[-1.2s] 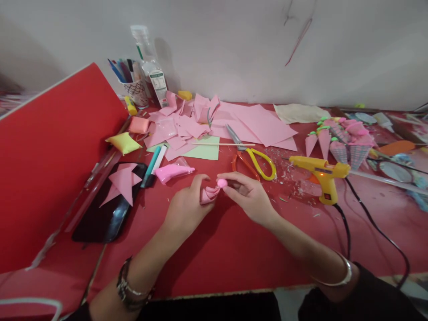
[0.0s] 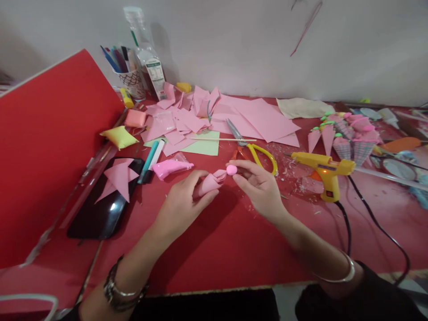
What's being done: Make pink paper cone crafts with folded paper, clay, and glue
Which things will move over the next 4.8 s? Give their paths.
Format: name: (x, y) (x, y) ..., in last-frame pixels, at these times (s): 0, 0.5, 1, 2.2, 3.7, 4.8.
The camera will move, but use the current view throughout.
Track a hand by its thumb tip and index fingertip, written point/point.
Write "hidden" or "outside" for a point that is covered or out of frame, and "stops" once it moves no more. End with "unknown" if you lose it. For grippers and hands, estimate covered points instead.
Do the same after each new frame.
pink paper cone: (209, 184) (209, 184) (209, 185) (211, 186) (207, 186) (222, 201)
pink clay ball: (231, 169) (230, 171) (228, 174) (232, 174) (227, 176) (235, 179)
left hand: (215, 189)/(211, 181) (213, 189)/(209, 183) (214, 191)/(212, 185) (216, 190)/(211, 185) (207, 191)/(205, 183) (158, 175)/(181, 163)
right hand: (233, 176)/(229, 164) (232, 178)/(226, 166) (233, 178)/(221, 170) (234, 177)/(225, 167) (229, 187)/(224, 168) (231, 178)/(225, 161)

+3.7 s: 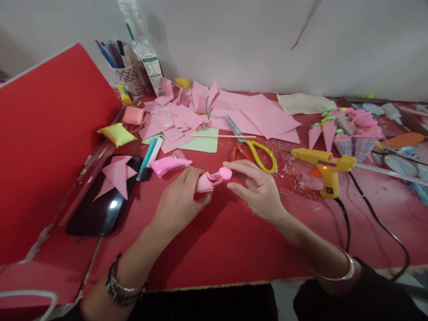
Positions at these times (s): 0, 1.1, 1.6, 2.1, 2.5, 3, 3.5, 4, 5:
pink paper cone: (206, 183) (220, 200) stops
packet of pink clay: (169, 165) (169, 165) (169, 165) (169, 165) (169, 165) (176, 163) (212, 177) (202, 181) (177, 161)
bunch of folded pink paper triangles: (117, 176) (117, 176) (123, 171) (146, 186) stops
left hand: (205, 188)/(203, 181) (156, 172)/(178, 160) (131, 180)/(111, 162) (109, 197)/(85, 170) (132, 179)/(109, 153) (171, 174)/(170, 159) (206, 181)/(206, 159) (207, 187)/(203, 164) (176, 170)/(170, 152)
right hand: (227, 184)/(222, 165) (230, 175)/(224, 158) (229, 177)/(221, 159) (228, 177)/(219, 163) (229, 177)/(219, 164) (232, 176)/(222, 168) (223, 184)/(217, 172) (221, 186)/(215, 180) (248, 160)/(241, 158)

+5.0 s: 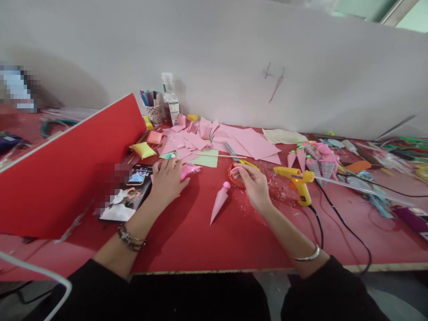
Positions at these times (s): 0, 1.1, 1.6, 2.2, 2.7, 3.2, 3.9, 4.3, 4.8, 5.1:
small piece of pink clay: (235, 170) (216, 187) (217, 179) (214, 185) (218, 187) hidden hidden hidden hidden hidden
left hand: (186, 176)/(183, 163) (218, 189)/(217, 193) (212, 180)/(210, 174) (219, 189)/(219, 198) (218, 188)/(216, 197) (204, 172)/(202, 183) (204, 176)/(210, 173) (205, 177)/(209, 177) stops
right hand: (240, 168)/(235, 168) (220, 189)/(214, 189) (226, 180)/(226, 180) (218, 189)/(213, 186) (219, 189)/(218, 193) (226, 179)/(228, 181) (228, 181)/(221, 181) (227, 178)/(223, 179) (227, 183)/(220, 187) (222, 187)/(218, 183)

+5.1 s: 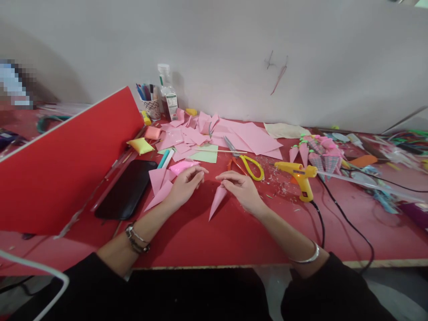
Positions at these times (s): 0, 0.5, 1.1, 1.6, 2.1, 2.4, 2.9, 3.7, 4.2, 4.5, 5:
pink paper cone: (217, 199) (217, 199) (217, 199) (217, 199) (220, 192) (218, 188) (216, 181) (217, 182) (213, 178) stops
pink clay ball: (225, 181) (225, 181) (225, 181) (225, 181) (226, 181) (226, 178) (227, 171) (231, 176) (223, 167) (217, 163) (219, 166)
left hand: (203, 174)/(207, 174) (204, 175)/(207, 176) (199, 179)/(206, 170) (202, 176)/(210, 176) (226, 195)/(215, 187) (222, 191)/(215, 190) (219, 183)/(217, 179) (220, 188)/(220, 178) (218, 179)/(216, 190) (217, 176)/(213, 190) (218, 182)/(210, 191)
right hand: (221, 183)/(217, 178) (225, 173)/(222, 173) (230, 170)/(226, 176) (228, 172)/(228, 173) (232, 171)/(230, 168) (235, 168)/(235, 166) (238, 167)/(238, 166) (231, 172)/(228, 168) (237, 168)/(233, 167) (230, 172)/(231, 170) (226, 177)/(224, 176)

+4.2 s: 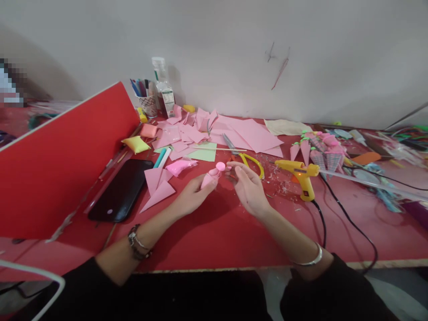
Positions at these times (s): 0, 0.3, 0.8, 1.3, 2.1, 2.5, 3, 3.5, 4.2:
pink clay ball: (221, 167) (215, 162) (217, 166) (224, 173) hidden hidden hidden (228, 176) (206, 157)
small piece of pink clay: hidden hidden (223, 175) (216, 180) (216, 182) (217, 182) (218, 184) (219, 177) (204, 163)
left hand: (216, 180)/(214, 190) (215, 176)/(211, 190) (215, 182)/(208, 192) (212, 189)/(211, 189) (210, 185)/(201, 184) (209, 186)/(201, 185) (211, 189)/(201, 188) (210, 187)/(207, 192) (216, 183)/(218, 196)
right hand: (236, 168)/(231, 166) (228, 172)/(230, 170) (224, 177)/(221, 176) (221, 180)/(214, 181) (219, 186)/(215, 184) (218, 187)/(218, 187) (218, 186)/(220, 190) (222, 186)/(219, 176) (215, 188)/(211, 181)

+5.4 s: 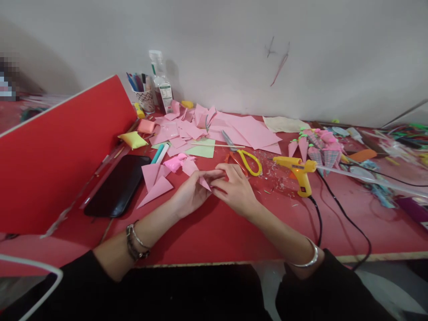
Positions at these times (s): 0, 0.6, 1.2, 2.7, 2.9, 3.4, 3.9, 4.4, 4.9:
pink paper cone: (194, 172) (204, 176) (213, 182) (210, 183) (207, 180) (206, 184) stops
pink clay ball: (182, 158) (205, 152) (222, 168) (219, 170) (217, 167) (221, 173) (221, 172) hidden hidden
small piece of pink clay: hidden (202, 162) (216, 174) hidden hidden (213, 177) (211, 176) (214, 180) (214, 181)
left hand: (208, 174)/(221, 174) (222, 187)/(208, 200) (221, 191)/(219, 184) (220, 191)/(210, 196) (216, 189)/(213, 192) (213, 191)/(216, 189) (210, 191)/(212, 191) (209, 192)/(208, 192) (209, 192)/(208, 193)
right hand: (211, 186)/(210, 189) (227, 170)/(219, 168) (214, 182)/(214, 176) (218, 180)/(214, 179) (219, 180)/(212, 177) (218, 181)/(211, 181) (216, 183)/(212, 180) (216, 187)/(215, 185) (215, 187)/(217, 188)

